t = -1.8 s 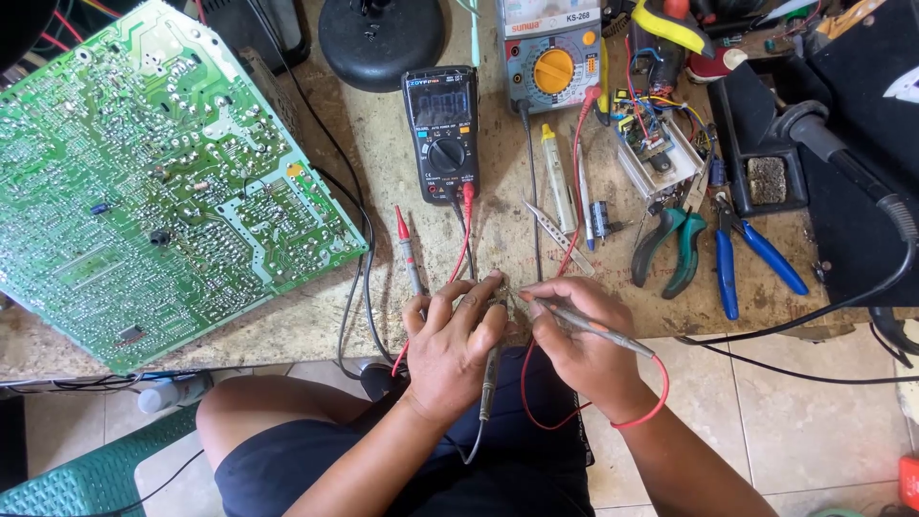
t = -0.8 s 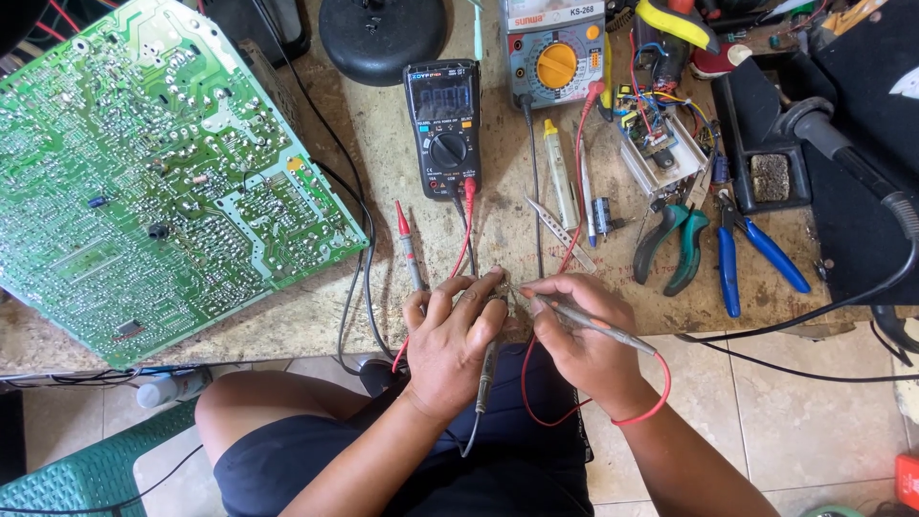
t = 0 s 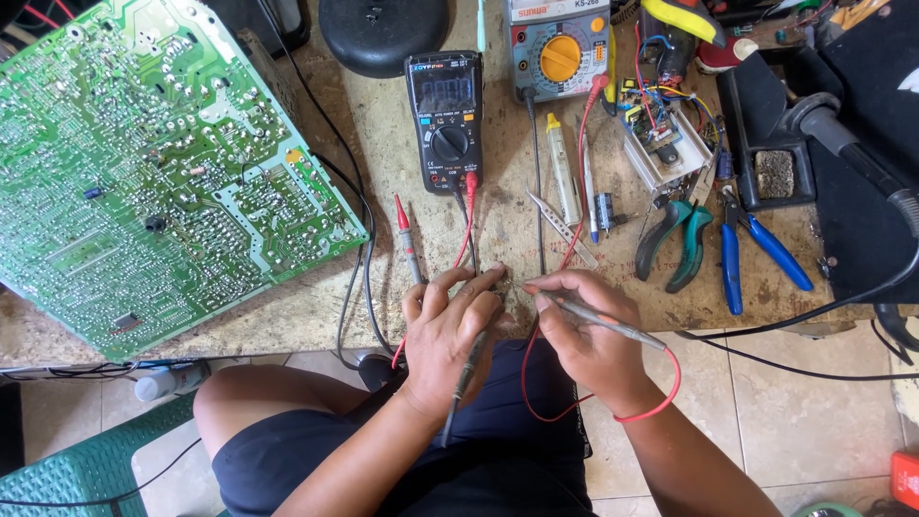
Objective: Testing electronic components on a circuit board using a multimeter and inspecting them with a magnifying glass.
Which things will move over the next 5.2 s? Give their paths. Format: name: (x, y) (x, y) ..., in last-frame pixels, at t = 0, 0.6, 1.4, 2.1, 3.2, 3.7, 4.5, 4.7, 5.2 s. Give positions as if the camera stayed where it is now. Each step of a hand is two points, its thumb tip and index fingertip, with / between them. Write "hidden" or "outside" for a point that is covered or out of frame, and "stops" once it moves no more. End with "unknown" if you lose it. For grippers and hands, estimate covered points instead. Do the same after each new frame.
grey test probe with black lead: (472, 359) (460, 373) (467, 375) (466, 376) (452, 348) stops
left hand: (521, 320)/(500, 305) (506, 338)/(487, 324) (507, 331)/(490, 320) (505, 330)/(491, 321) (500, 322)/(482, 310) stops
right hand: (542, 297)/(541, 283) (535, 305)/(534, 296) stops

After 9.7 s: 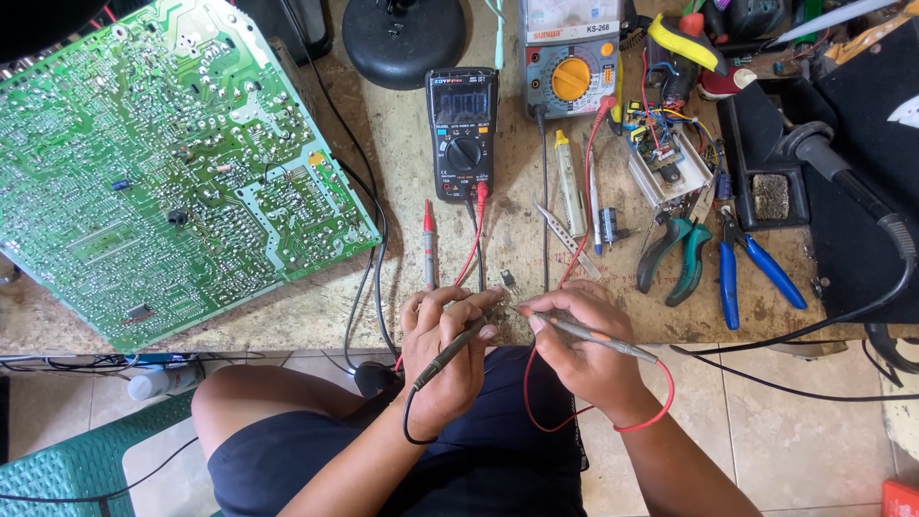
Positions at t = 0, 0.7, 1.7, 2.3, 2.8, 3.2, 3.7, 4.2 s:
grey test probe with red lead: (593, 336) (594, 336) (594, 335) (593, 336) (592, 334) (592, 335) (622, 320) (608, 318)
grey test probe with black lead: (449, 352) (457, 359) (457, 370) (458, 361) (455, 361) (456, 360) (460, 320) (462, 309)
left hand: (497, 323)/(483, 318) (503, 333)/(485, 317) (507, 332)/(492, 316) (507, 331)/(488, 319) (503, 329)/(487, 317) (503, 329)/(487, 317) (514, 306)/(494, 294) (510, 305)/(489, 296)
right hand: (532, 319)/(532, 308) (534, 320)/(533, 309) (532, 318)/(532, 308) (534, 320)/(534, 309) (532, 319)/(533, 308) (533, 320)/(533, 310) (558, 302)/(556, 289) (552, 303)/(553, 287)

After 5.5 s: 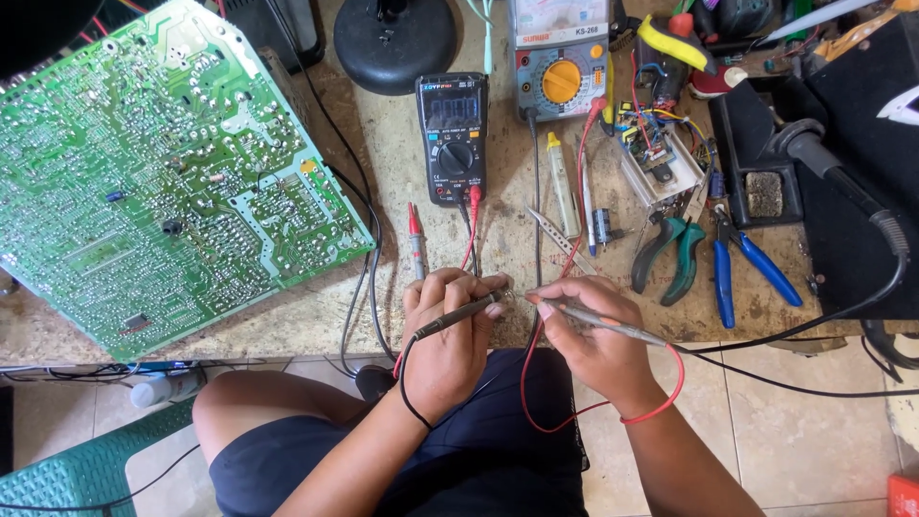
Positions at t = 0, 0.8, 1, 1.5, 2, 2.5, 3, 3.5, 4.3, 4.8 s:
grey test probe with red lead: (602, 320) (603, 321) (603, 322) (603, 321) (604, 322) (603, 320) (543, 421) (630, 316) (600, 319) (600, 319)
grey test probe with black lead: (458, 313) (479, 355) (477, 359) (475, 360) (486, 367) (486, 367) (504, 405) (608, 238) (611, 265) (611, 265)
small black multi-pin chip with metal tab: hidden hidden hidden hidden hidden hidden hidden (492, 303) (377, 364) (205, 396)
left hand: (506, 308)/(488, 301) (518, 324)/(500, 307) (519, 323)/(499, 308) (521, 324)/(498, 310) (523, 328)/(503, 312) (525, 327)/(504, 311) (507, 337)/(512, 324) (505, 316)/(483, 283) (391, 385)/(377, 363) (211, 416)/(201, 389)
right hand: (543, 305)/(542, 293) (545, 307)/(544, 293) (544, 306)/(543, 292) (543, 306)/(544, 294) (540, 306)/(541, 293) (543, 305)/(543, 294) (515, 403)/(496, 373) (639, 291)/(603, 264) (460, 426)/(440, 414) (424, 461)/(418, 443)

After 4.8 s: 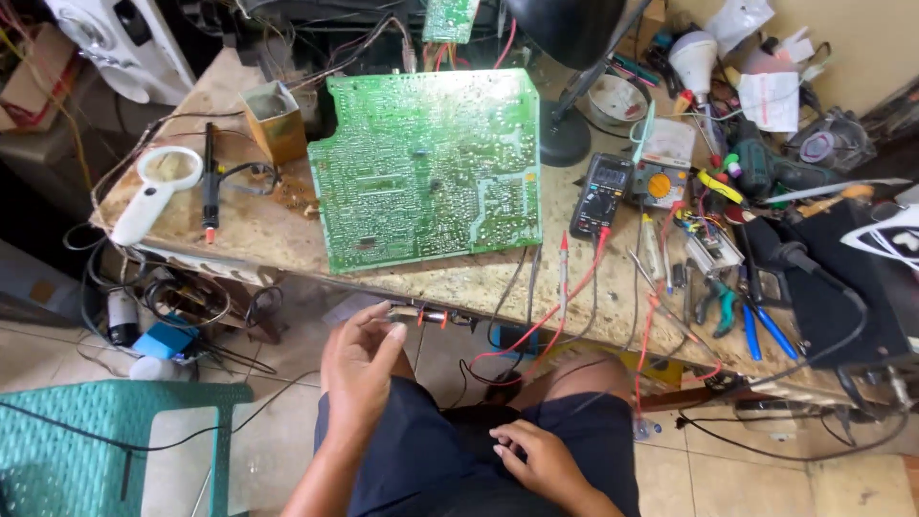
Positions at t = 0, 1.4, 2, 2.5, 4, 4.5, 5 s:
small black multi-pin chip with metal tab: (395, 313) (116, 440) (149, 410) (277, 302) (429, 297) (425, 299) (442, 305)
white magnifying glass: (155, 191) (114, 196) (129, 175) (360, 315) hidden hidden (556, 398)
left hand: (399, 329)/(389, 309) (124, 449)/(118, 431) (157, 412)/(151, 394) (286, 320)/(267, 287) (438, 313)/(423, 287) (434, 316)/(422, 287) (450, 319)/(441, 293)
right hand: (497, 448)/(490, 435) (110, 248)/(102, 185) (117, 203)/(128, 169) (429, 317)/(403, 277) unknown

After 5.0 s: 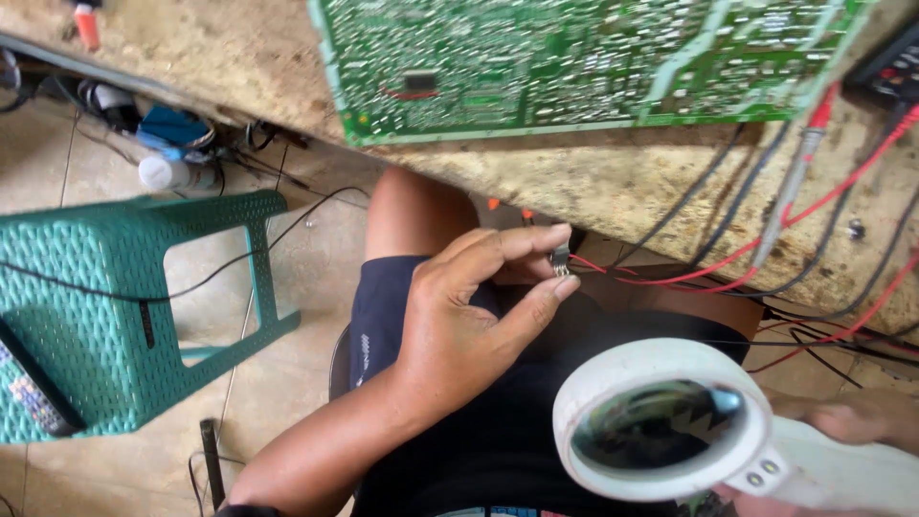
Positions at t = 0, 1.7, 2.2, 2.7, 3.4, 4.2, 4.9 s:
small black multi-pin chip with metal tab: (560, 258) (874, 245) stops
white magnifying glass: (718, 438) outside outside (822, 312) (835, 342) (847, 349) (847, 349)
left hand: (569, 282)/(562, 231) outside unknown
right hand: outside/(893, 426) (894, 304)/(913, 259) outside (829, 362)/(838, 324) (848, 392)/(851, 341) (857, 401)/(859, 353) (856, 401)/(859, 354)

